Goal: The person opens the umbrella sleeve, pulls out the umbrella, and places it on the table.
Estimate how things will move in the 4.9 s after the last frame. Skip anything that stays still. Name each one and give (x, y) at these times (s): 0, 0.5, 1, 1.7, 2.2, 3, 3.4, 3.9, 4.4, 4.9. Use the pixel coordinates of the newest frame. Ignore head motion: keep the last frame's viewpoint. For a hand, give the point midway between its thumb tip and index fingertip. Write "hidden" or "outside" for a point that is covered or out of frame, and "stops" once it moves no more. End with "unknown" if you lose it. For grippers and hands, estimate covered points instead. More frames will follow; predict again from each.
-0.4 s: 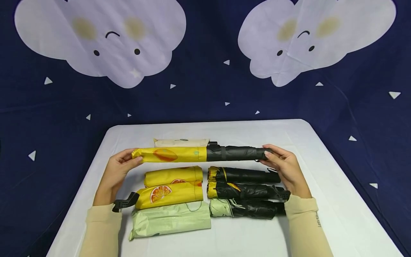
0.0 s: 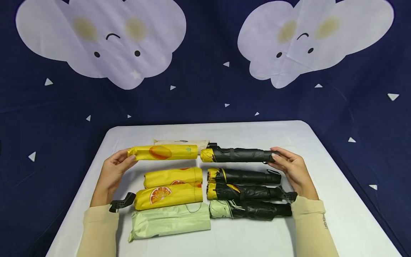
yellow fruit-print umbrella sleeve: (164, 152) (168, 161) (174, 161) stops
black folded umbrella with yellow tip: (238, 155) (240, 161) (238, 163) stops
cream umbrella sleeve: (181, 143) (181, 143) (181, 143) (181, 143) (181, 143) (182, 146) (181, 147) (181, 147) (180, 138) (183, 129)
black folded umbrella with red tip: (213, 145) (213, 145) (213, 145) (213, 145) (213, 145) (212, 147) (211, 149) (212, 147) (213, 136) (221, 130)
left hand: (134, 154) (143, 159) (147, 162) (136, 151) (153, 137) (159, 144) (159, 146) (158, 145) (155, 136) (156, 127)
right hand: (273, 152) (271, 158) (267, 162) (270, 155) (221, 136) (216, 145) (215, 147) (216, 145) (218, 134) (229, 128)

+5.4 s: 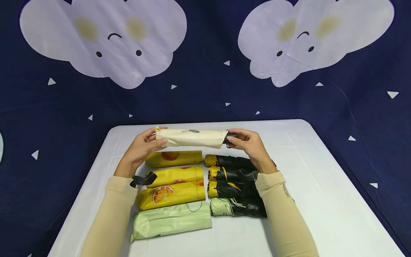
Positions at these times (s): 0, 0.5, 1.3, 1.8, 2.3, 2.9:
cream umbrella sleeve: (191, 138) (192, 137) (182, 136) (174, 136) (168, 137) (170, 142)
left hand: (166, 134) (168, 133) (159, 135) (151, 136) (144, 137) (149, 140)
right hand: (229, 134) (229, 133) (236, 132) (244, 132) (261, 134) (266, 138)

